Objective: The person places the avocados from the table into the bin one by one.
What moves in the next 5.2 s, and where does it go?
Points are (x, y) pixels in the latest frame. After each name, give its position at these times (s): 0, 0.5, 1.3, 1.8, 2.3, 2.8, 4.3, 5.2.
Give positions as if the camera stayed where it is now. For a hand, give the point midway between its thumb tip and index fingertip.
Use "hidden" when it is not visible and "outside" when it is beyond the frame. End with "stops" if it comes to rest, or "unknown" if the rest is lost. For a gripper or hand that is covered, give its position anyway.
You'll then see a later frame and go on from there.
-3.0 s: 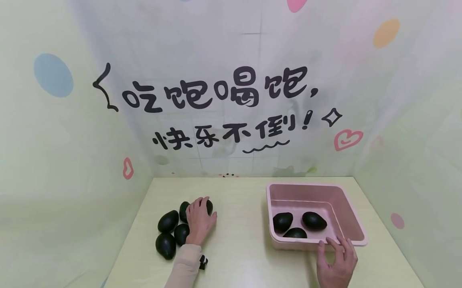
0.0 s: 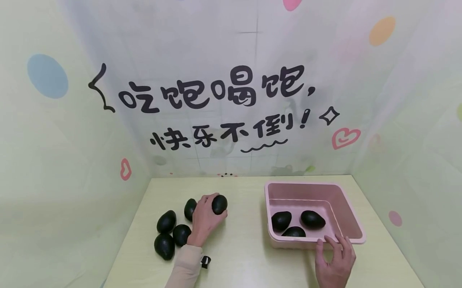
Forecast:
dark green avocado: (219, 205) (221, 205) (228, 202) (231, 202) (237, 203) (246, 206) (265, 210) (278, 211)
left hand: (216, 202) (218, 202) (225, 199) (229, 199) (235, 200) (244, 204) (263, 208) (275, 211)

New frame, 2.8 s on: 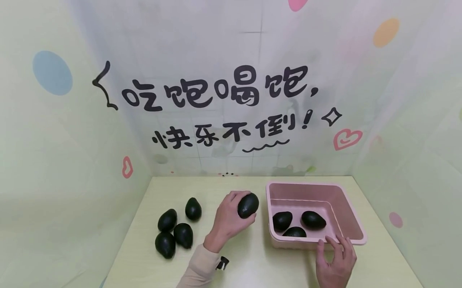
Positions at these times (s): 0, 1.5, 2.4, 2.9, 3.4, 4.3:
dark green avocado: (248, 206) (266, 210) (280, 211) (286, 209) (291, 205) (296, 215)
left hand: (246, 203) (265, 208) (277, 210) (283, 208) (287, 205) (282, 196)

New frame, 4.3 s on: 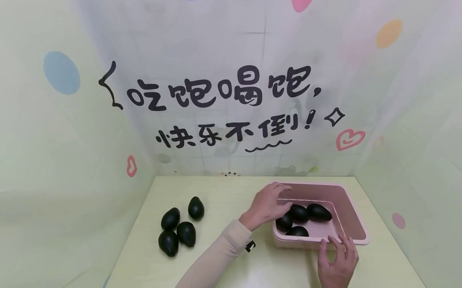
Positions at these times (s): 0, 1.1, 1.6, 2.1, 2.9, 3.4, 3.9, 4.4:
left hand: (285, 196) (263, 198) (251, 201) (241, 206) (221, 211) (208, 215) (194, 217) (186, 222)

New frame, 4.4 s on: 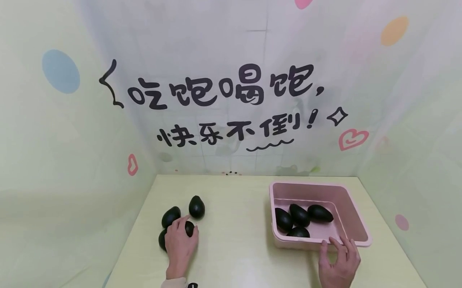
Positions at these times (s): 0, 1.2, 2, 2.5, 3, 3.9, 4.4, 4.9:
dark green avocado: (186, 230) (183, 233) (193, 227) (200, 225) (205, 223) (225, 215) (231, 215) (237, 216)
left hand: (186, 221) (181, 228) (190, 222) (197, 219) (203, 217) (224, 210) (231, 211) (236, 212)

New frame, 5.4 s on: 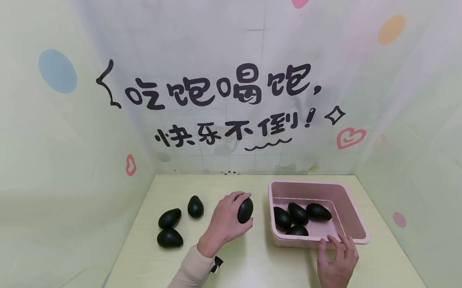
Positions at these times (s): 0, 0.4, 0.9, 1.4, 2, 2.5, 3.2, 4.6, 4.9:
dark green avocado: (245, 210) (252, 208) (262, 209) (276, 207) (287, 206) (294, 204) (284, 209) stops
left hand: (245, 206) (252, 204) (261, 204) (275, 204) (286, 203) (292, 202) (293, 199) (274, 198) (269, 200)

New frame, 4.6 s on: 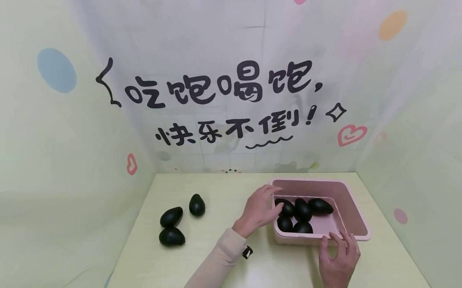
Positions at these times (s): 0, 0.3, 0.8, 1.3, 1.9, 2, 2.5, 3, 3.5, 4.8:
left hand: (275, 196) (271, 198) (260, 201) (253, 202) (241, 206) (238, 206) (229, 205) (225, 206) (222, 206) (205, 199)

